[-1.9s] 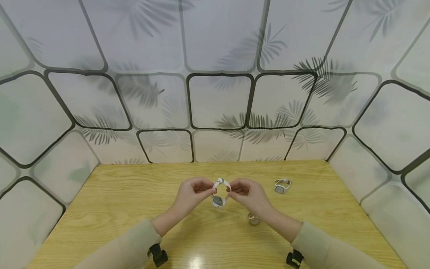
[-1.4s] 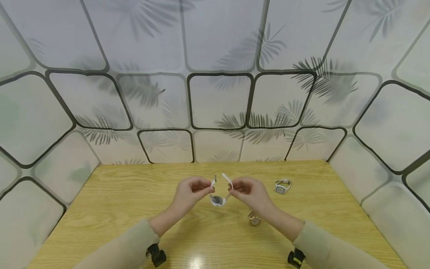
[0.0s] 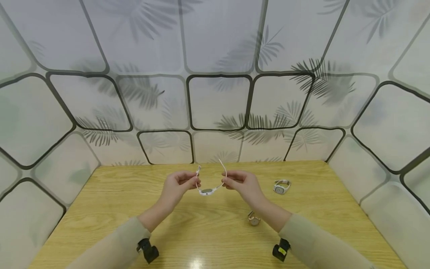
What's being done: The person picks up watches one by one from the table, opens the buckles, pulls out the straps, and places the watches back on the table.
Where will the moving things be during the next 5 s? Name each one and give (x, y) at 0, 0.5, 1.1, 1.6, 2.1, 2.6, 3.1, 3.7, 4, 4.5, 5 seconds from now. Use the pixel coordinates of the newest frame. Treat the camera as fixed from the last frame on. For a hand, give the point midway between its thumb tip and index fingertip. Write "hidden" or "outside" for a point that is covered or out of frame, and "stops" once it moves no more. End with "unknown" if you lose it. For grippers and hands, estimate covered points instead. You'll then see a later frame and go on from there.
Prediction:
white watch with a white case: (207, 191) (199, 186) (194, 184) (191, 185) (187, 187) (185, 191) (184, 192) (184, 191) stops
left hand: (198, 177) (191, 171) (184, 170) (181, 172) (179, 176) (177, 181) (176, 180) (176, 181) (176, 180) (175, 179) (171, 177)
right hand: (223, 176) (217, 171) (211, 172) (207, 173) (203, 177) (200, 182) (197, 182) (195, 181) stops

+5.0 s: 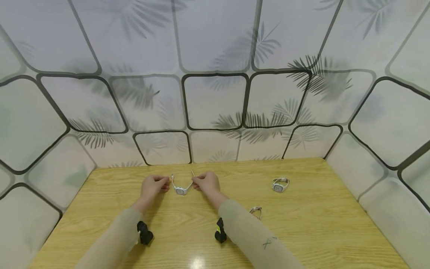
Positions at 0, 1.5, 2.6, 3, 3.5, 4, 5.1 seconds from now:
left hand: (169, 178) (182, 175) (202, 180) (209, 186) (216, 193) (222, 199) (236, 212)
right hand: (193, 179) (204, 175) (217, 182) (225, 189) (235, 198) (246, 205) (262, 209)

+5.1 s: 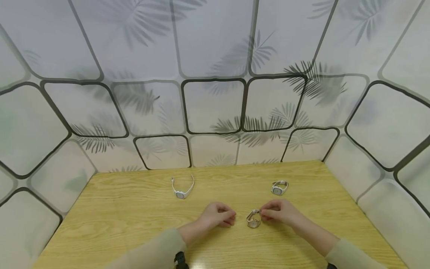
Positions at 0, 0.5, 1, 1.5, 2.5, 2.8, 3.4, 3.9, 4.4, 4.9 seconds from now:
rose gold watch with a white strap: (254, 219) (254, 219) (254, 219) (253, 219) (252, 218) (250, 215) (247, 212) (243, 210) (239, 207) (233, 204)
left hand: (235, 214) (240, 215) (242, 215) (244, 215) (245, 216) (243, 214) (241, 211) (238, 211) (234, 208) (229, 204)
right hand: (261, 212) (265, 213) (262, 215) (260, 216) (255, 216) (253, 215) (250, 211) (246, 208) (242, 204) (239, 202)

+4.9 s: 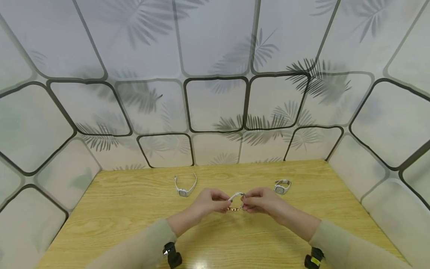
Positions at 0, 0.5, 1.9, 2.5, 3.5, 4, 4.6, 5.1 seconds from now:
rose gold watch with a white strap: (235, 203) (232, 202) (226, 200) (226, 202) (224, 205) stops
left hand: (231, 202) (226, 201) stops
right hand: (241, 200) (239, 200) (232, 196) (231, 197) (227, 200) stops

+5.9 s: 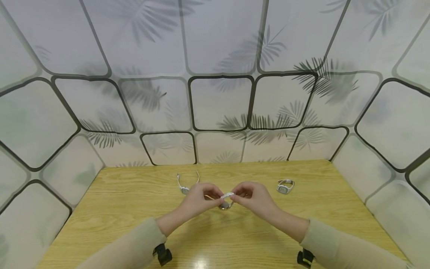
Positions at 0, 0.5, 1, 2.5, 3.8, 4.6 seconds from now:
rose gold watch with a white strap: (226, 202) (226, 201) (226, 201) (225, 205) (224, 208) (223, 211)

